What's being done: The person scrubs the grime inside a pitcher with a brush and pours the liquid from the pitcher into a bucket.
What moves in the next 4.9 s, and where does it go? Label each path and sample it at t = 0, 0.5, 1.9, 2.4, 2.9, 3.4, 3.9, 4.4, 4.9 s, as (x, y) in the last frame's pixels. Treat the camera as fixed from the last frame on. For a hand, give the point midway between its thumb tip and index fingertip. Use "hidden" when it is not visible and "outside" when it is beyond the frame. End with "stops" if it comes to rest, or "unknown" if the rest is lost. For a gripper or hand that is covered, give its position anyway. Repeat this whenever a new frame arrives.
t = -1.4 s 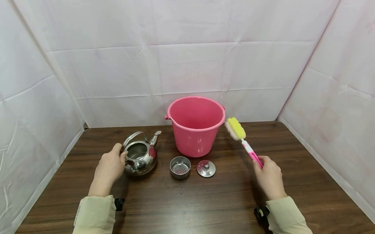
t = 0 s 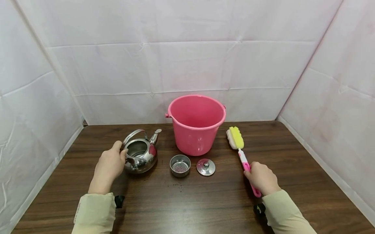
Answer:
right hand: (248, 173) (248, 175) (228, 161) (221, 161) (213, 160) (202, 158) (193, 156) (184, 151) (175, 146)

